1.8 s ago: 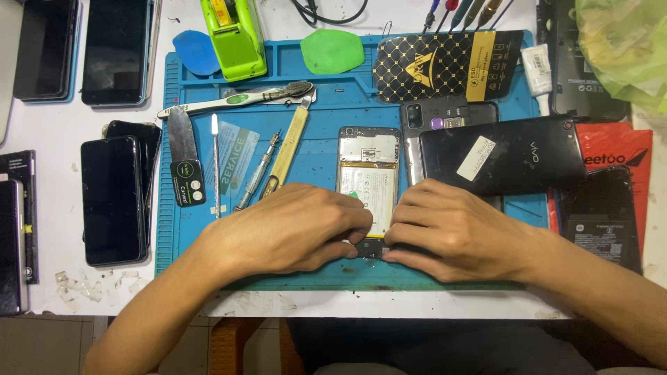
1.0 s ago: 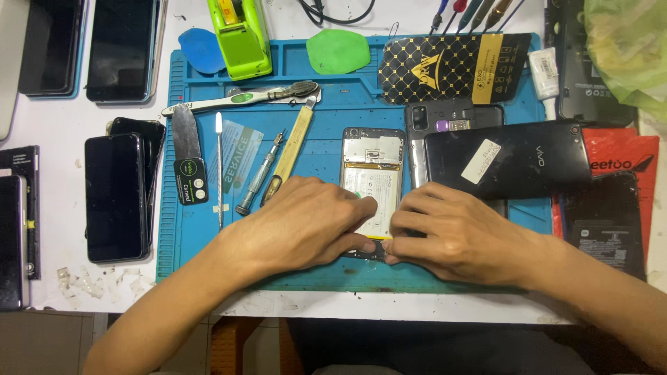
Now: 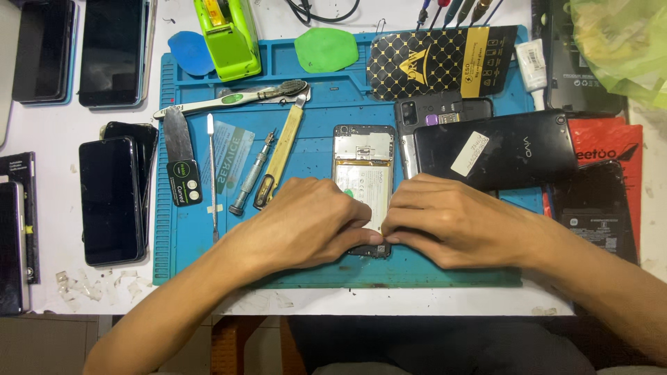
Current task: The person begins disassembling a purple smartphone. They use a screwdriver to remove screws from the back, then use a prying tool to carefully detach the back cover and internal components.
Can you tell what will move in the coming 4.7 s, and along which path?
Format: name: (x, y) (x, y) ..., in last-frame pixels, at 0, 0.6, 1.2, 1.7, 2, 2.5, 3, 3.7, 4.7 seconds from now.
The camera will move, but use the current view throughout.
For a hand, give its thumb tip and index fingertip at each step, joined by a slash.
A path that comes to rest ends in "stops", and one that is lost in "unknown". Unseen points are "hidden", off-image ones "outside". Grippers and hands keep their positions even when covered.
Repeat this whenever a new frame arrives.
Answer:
left hand: (380, 237)/(339, 237) (381, 238)/(343, 223) (345, 249)/(342, 242) (342, 249)/(341, 244) (342, 247)/(342, 246) (336, 247)/(336, 250) (339, 244)/(343, 240) (351, 256)/(347, 247) (347, 260)/(341, 254)
right hand: (387, 236)/(384, 235) (395, 222)/(395, 224) (384, 267)/(391, 244) (379, 261)/(386, 247) (383, 259)/(385, 244) (379, 263)/(378, 241) (376, 256)/(381, 241) (386, 250)/(379, 241) (377, 248)/(401, 218)

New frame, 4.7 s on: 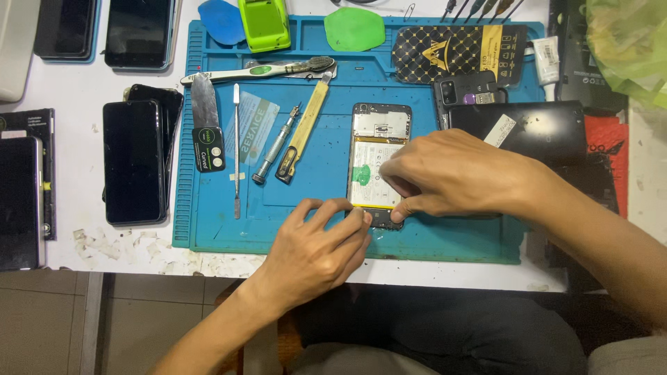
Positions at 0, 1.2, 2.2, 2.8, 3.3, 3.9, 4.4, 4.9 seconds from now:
small silver precision screwdriver: (276, 146) (276, 146) (336, 69) (396, 123) (400, 122) (402, 126) (397, 130) (395, 129)
left hand: (370, 230)/(363, 224) (372, 245)/(381, 211) (337, 80)/(332, 74) (406, 119)/(396, 109) (405, 117)/(384, 116) (398, 124)/(380, 126) (395, 126)/(376, 127) (392, 124)/(373, 127)
right hand: (393, 223)/(418, 195) (415, 233)/(399, 222) (401, 175)/(408, 108) (427, 136)/(424, 122) (446, 126)/(437, 124) (453, 124)/(445, 120) (448, 134)/(441, 129) (450, 132)/(442, 127)

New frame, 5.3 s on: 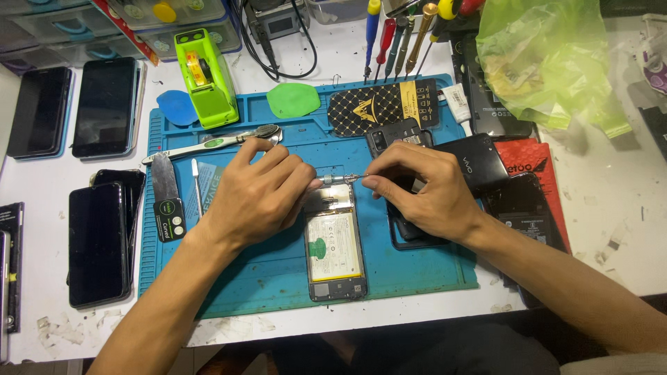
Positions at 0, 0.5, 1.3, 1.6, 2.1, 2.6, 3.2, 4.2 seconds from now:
small silver precision screwdriver: (329, 180) (329, 181) hidden hidden hidden (351, 196) (353, 199) (356, 202)
left hand: (317, 178)/(305, 183) (317, 176)/(304, 182) (291, 189)/(290, 209) (309, 187)/(299, 205) (304, 193)/(306, 210) (320, 197)/(322, 208) (304, 216)/(332, 195) (315, 211)/(334, 202)
right hand: (370, 178)/(363, 175) (371, 178)/(362, 173) (356, 219)/(348, 202) (357, 221)/(352, 211) (358, 222)/(351, 211) (359, 224)/(351, 211) (360, 223)/(356, 214) (357, 221)/(356, 213)

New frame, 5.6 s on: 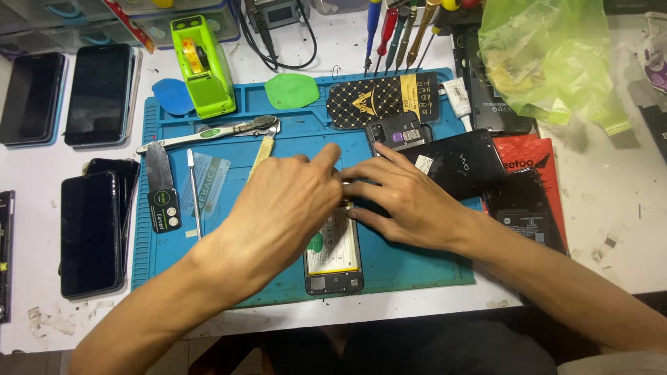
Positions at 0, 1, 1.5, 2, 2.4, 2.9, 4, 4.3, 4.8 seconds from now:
small silver precision screwdriver: (343, 192) (338, 186) (336, 183) (339, 183) (339, 182) (341, 181) (345, 168) stops
left hand: (305, 197)/(317, 199) (338, 190)/(306, 185) (333, 184)/(305, 185) (334, 186)/(309, 185) (335, 183)/(312, 185) (324, 182)/(312, 181) (340, 170)/(304, 178) stops
right hand: (350, 214)/(341, 192) (352, 197)/(348, 187) (353, 193)/(355, 186) (353, 192)/(357, 184) (355, 190)/(357, 184) (357, 185)/(360, 180) (364, 173)/(360, 167) stops

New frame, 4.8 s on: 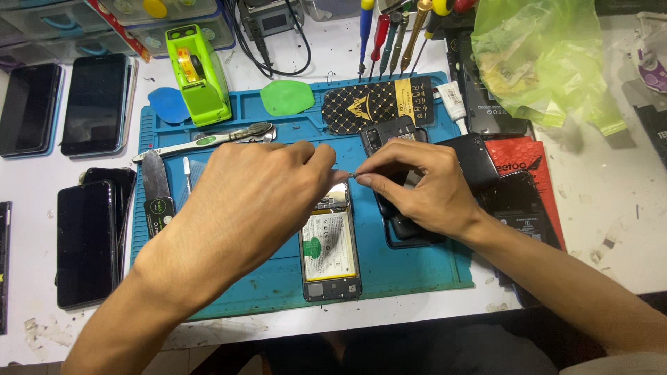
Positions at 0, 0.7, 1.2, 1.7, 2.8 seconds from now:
left hand: (333, 178)/(301, 186) (263, 190)/(273, 212) (280, 198)/(290, 213) (283, 210)/(303, 203) (289, 214)/(305, 190)
right hand: (357, 178)/(359, 175) (348, 211)/(338, 188) stops

